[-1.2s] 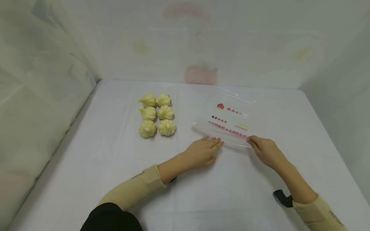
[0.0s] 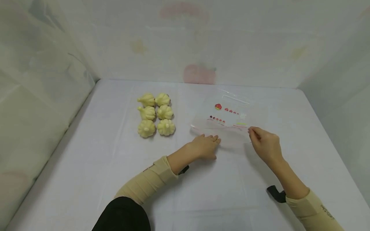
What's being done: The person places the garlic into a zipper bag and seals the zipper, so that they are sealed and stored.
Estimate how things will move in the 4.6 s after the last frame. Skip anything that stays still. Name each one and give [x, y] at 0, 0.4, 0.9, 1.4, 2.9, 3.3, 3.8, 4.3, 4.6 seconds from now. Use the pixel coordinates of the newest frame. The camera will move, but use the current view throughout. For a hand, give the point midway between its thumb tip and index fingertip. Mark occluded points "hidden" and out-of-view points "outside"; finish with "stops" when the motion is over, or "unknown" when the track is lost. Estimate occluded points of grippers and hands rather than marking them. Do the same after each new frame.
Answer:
left hand: [214, 149] [215, 152] [217, 155] [220, 162] [217, 148] [219, 141] [209, 136] [191, 132] [177, 130]
right hand: [247, 130] [251, 125] [258, 119] [258, 115] [254, 118] stops

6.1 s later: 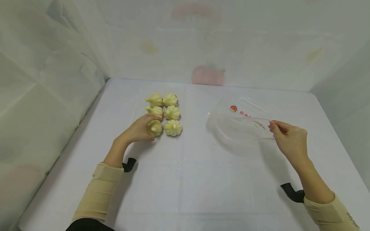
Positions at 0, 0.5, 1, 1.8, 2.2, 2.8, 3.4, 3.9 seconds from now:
pale yellow garlic bulb: [154, 128] [155, 129] [150, 129] [150, 130] [156, 131] [162, 132] [169, 135] [174, 137]
left hand: [153, 130] [153, 130] [147, 129] [147, 131] [154, 133] [160, 135] [167, 139] [171, 141]

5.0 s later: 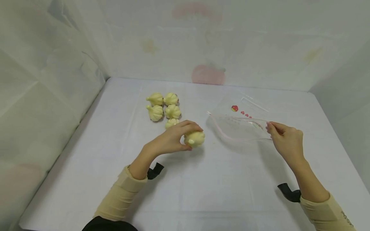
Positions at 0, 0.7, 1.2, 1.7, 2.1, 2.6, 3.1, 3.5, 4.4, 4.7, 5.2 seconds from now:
pale yellow garlic bulb: [194, 138] [202, 137] [209, 137] [214, 135] [219, 133] [222, 130] [227, 127] [231, 127] [235, 127] stops
left hand: [192, 142] [201, 141] [208, 140] [213, 139] [217, 136] [219, 132] [224, 128] [225, 127] [217, 129] [212, 130] [197, 130]

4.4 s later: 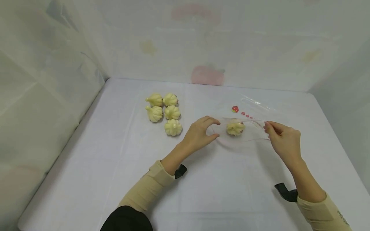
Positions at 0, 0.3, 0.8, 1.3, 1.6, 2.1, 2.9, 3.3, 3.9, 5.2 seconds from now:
left hand: [216, 130] [212, 131] [197, 131] [183, 127] [176, 126] [171, 128] [169, 127] stops

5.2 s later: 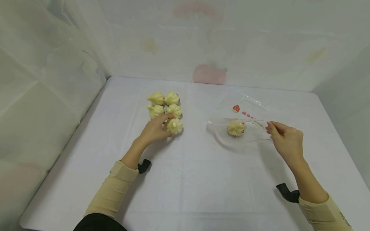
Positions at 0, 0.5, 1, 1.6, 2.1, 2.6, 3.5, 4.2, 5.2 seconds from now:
pale yellow garlic bulb: [174, 126] [174, 127] [176, 126] [185, 126] [194, 128] [204, 132] [220, 139] [232, 136] [242, 135]
left hand: [170, 126] [169, 127] [172, 126] [180, 127] [190, 129] [200, 133] [217, 140] [228, 137] [239, 135]

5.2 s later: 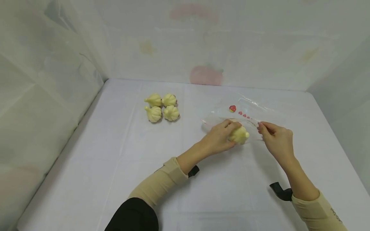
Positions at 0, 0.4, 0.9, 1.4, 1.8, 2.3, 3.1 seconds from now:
pale yellow garlic bulb: [239, 134] [243, 137] [245, 136] [247, 135] [246, 133] stops
left hand: [235, 135] [238, 138] [242, 140] [245, 138] [238, 138] [229, 139] [213, 137]

